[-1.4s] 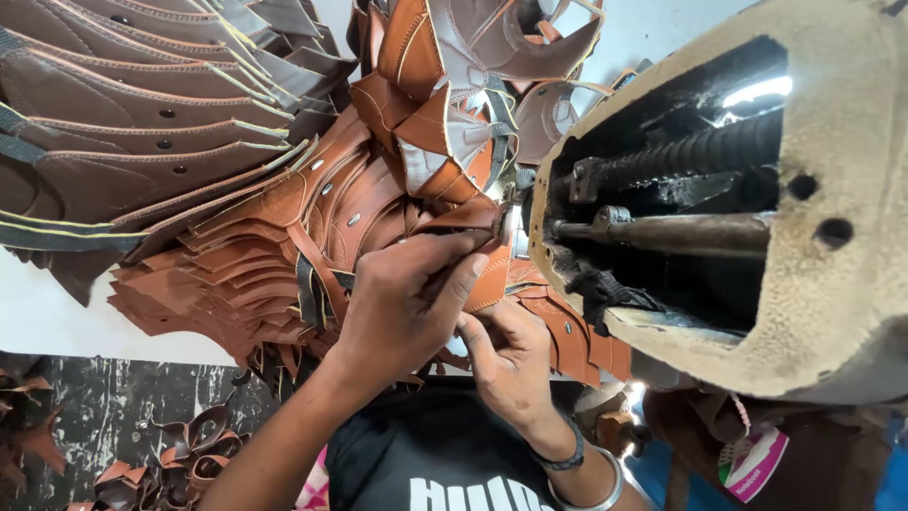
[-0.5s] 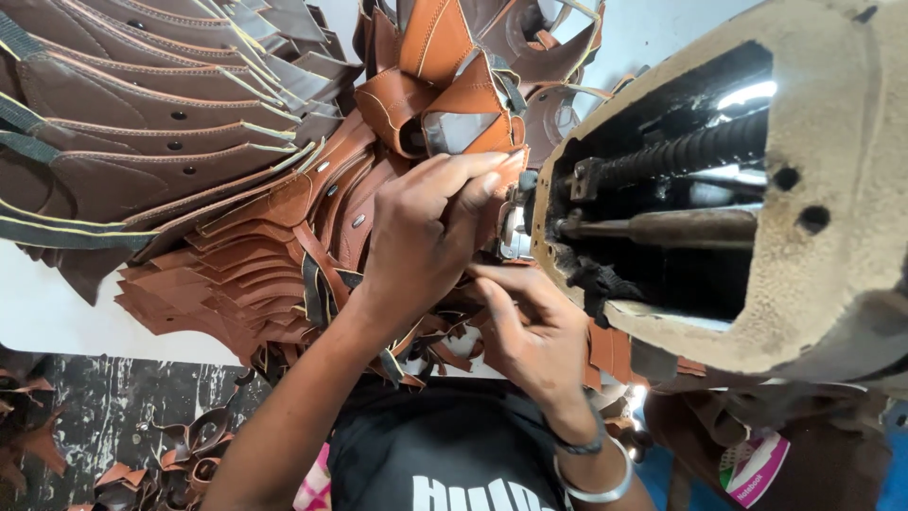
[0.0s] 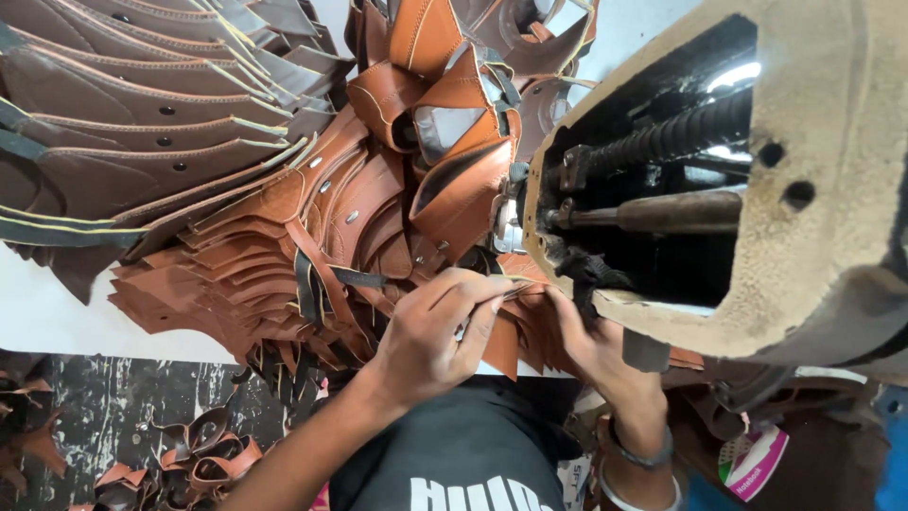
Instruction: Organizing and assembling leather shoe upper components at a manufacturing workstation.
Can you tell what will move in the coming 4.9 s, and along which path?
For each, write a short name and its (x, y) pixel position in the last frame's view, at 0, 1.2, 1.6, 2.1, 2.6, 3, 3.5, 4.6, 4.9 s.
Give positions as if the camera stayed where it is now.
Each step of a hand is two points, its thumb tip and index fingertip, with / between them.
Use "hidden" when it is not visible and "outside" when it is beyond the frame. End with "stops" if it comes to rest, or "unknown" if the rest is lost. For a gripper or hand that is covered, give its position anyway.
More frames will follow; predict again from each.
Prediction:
tan leather sandal upper: (525, 291) (397, 157) (415, 93) (380, 269) (430, 246) (470, 268) (473, 228) (446, 180) (446, 180)
tan leather sandal upper: hidden hidden hidden hidden hidden hidden hidden (533, 373) (401, 232)
left hand: (497, 306)/(502, 287) (471, 228)/(476, 204) (489, 170)/(487, 177) (426, 254)/(471, 256) (534, 397)/(514, 359) (472, 247)/(467, 259) (481, 197)/(478, 213) (525, 343)/(548, 307) (478, 287)/(472, 267)
right hand: (557, 295)/(579, 308) (497, 295)/(503, 269) (515, 274)/(519, 243) (426, 393)/(417, 334) (472, 371)/(467, 352) (475, 306)/(466, 312) (465, 286)/(465, 298) (651, 405)/(630, 389) (519, 333)/(549, 289)

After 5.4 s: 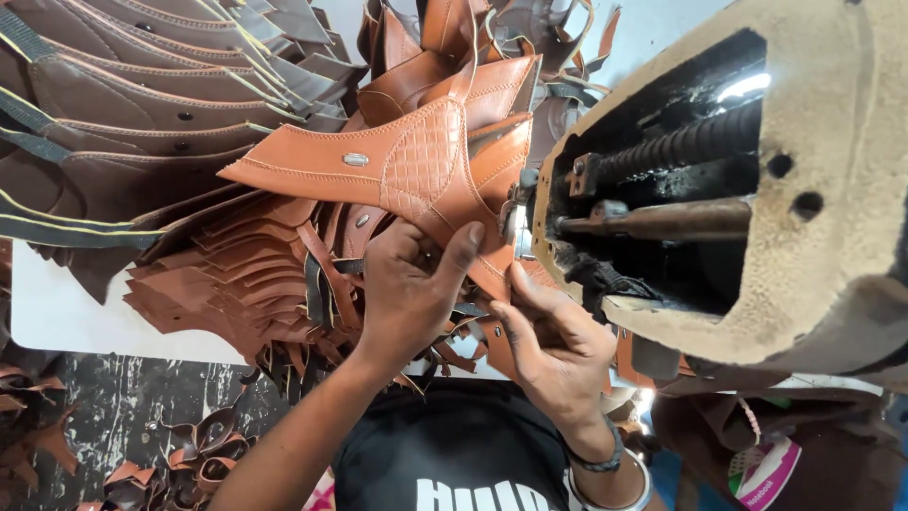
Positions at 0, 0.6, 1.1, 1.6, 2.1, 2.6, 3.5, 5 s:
tan leather sandal upper: (411, 163) (430, 95) (396, 288) (457, 300) (496, 291) (487, 273) (494, 254) (485, 177)
left hand: (473, 231)/(475, 244) (489, 164)/(484, 191) (414, 280)/(492, 299) (570, 438)/(564, 408) (499, 283)/(491, 294) (491, 256)/(490, 252) (497, 215)/(491, 235) (460, 260)/(429, 164)
right hand: (502, 308)/(516, 273) (520, 290)/(522, 258) (435, 419)/(425, 359) (487, 418)/(487, 394) (487, 337)/(485, 334) (466, 331)/(467, 340) (471, 306)/(467, 308) (531, 114)/(584, 47)

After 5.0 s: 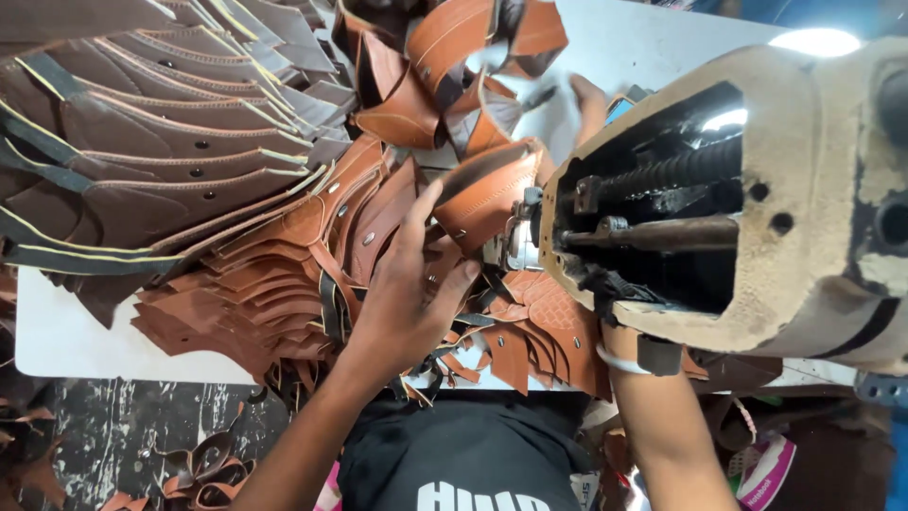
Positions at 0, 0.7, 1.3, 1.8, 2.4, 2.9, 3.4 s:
bundle of tan uppers with straps: (253, 295) (253, 295) (307, 300) (315, 298) (384, 333) (374, 323) (390, 345)
left hand: (466, 269)/(435, 182) (322, 373)/(235, 273) (319, 335)/(294, 227) (320, 325)/(310, 234) (315, 398)/(364, 329) (363, 339)/(365, 292) (353, 398)/(383, 324)
right hand: (524, 135)/(571, 75) (569, 285)/(573, 250) (574, 329)/(588, 310) (545, 341)/(558, 318) (417, 383)/(403, 303) (413, 342)/(389, 265) (420, 413)/(405, 320)

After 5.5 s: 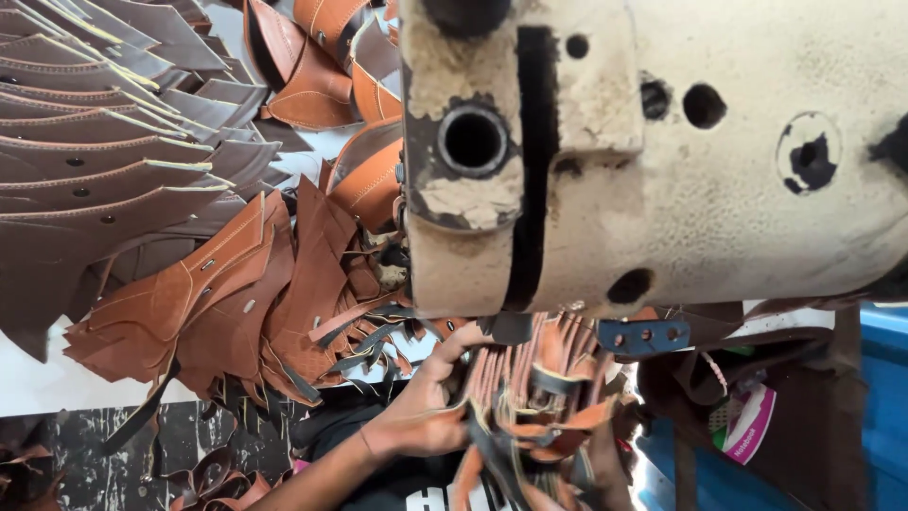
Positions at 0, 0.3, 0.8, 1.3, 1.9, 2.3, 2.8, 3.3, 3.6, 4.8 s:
bundle of tan uppers with straps: (536, 380) (490, 393) (512, 345) (492, 364) (476, 335) stops
stack of flat tan uppers: (241, 298) (241, 298) (241, 298) (241, 298) (241, 298) (232, 313) (227, 315) (246, 309) (243, 306) (217, 306)
left hand: (506, 423)/(504, 340) (480, 416)/(481, 333) (453, 319)/(436, 286) (422, 329)/(430, 323) (70, 363)/(79, 313) (184, 379)/(181, 280) (236, 420)/(208, 292) (218, 399)/(219, 291) (232, 400)/(213, 287) (450, 368)/(457, 339)

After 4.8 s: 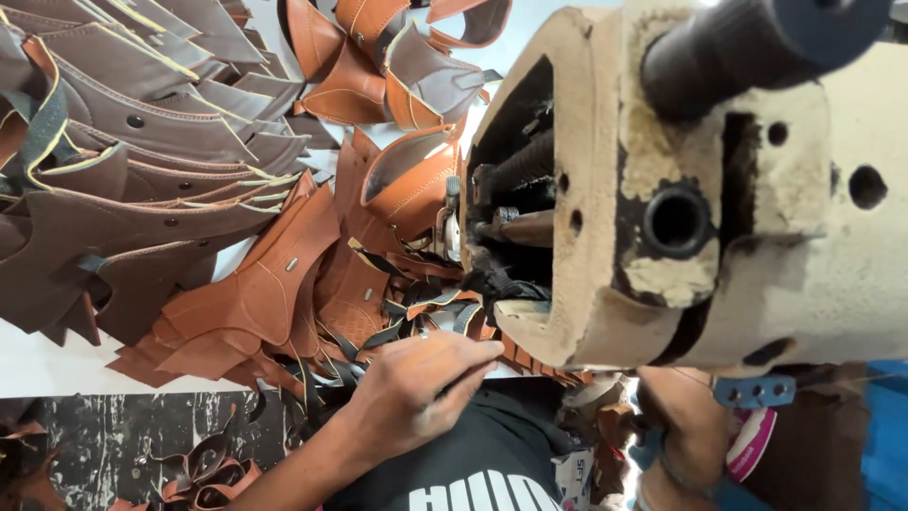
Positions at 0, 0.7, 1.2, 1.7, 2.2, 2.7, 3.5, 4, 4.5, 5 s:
tan leather sandal upper: hidden (331, 197) (343, 184) (345, 131) (375, 281) (387, 267) (416, 273) (410, 213) (401, 207) (401, 207)
left hand: (486, 378)/(495, 350) (425, 264)/(429, 272) (432, 255)/(441, 264) (433, 194)/(435, 202) (394, 274)/(449, 296) (466, 395)/(456, 360) (413, 252)/(411, 262) (421, 194)/(419, 207) (445, 265)/(432, 255) (455, 317)/(449, 310)
right hand: (656, 384)/(659, 372) (458, 322)/(462, 293) (461, 312)/(467, 289) (485, 299)/(466, 273) (382, 361)/(364, 341) (457, 390)/(461, 351) (419, 334)/(421, 342) (426, 287)/(422, 280) (616, 349)/(614, 326) (642, 316)/(646, 294)

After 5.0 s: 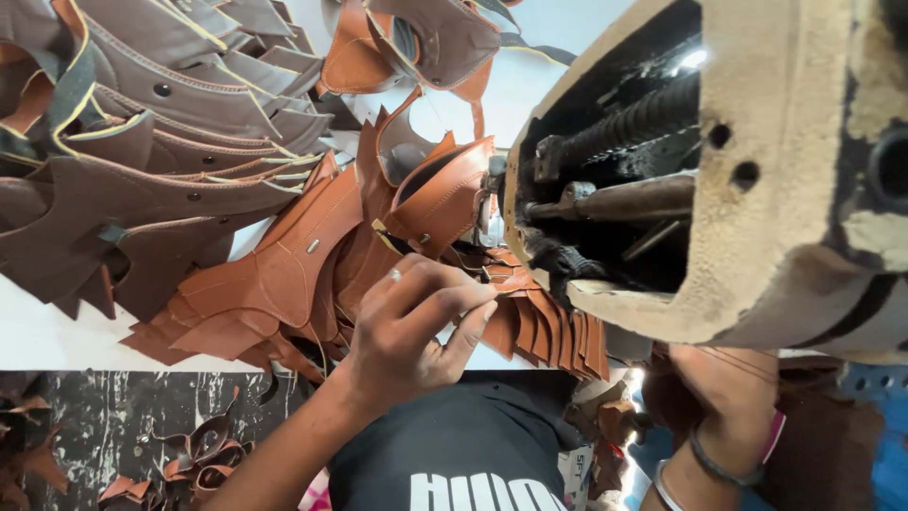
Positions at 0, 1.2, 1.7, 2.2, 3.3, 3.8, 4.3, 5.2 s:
tan leather sandal upper: hidden (377, 216) (381, 160) (400, 72) (435, 246) (469, 267) (467, 249) (473, 160)
left hand: (485, 301)/(482, 293) (458, 275)/(461, 282) (460, 224)/(460, 219) (471, 149)/(471, 166) (494, 355)/(484, 329) (459, 247)/(439, 278) (461, 224)/(465, 218) (465, 144)/(484, 126)
right hand: (664, 310)/(669, 287) (481, 325)/(496, 285) (484, 287)/(494, 261) (492, 261)/(495, 231) (496, 350)/(487, 330) (449, 329)/(438, 328) (446, 305)/(448, 310) (466, 277)/(456, 256)

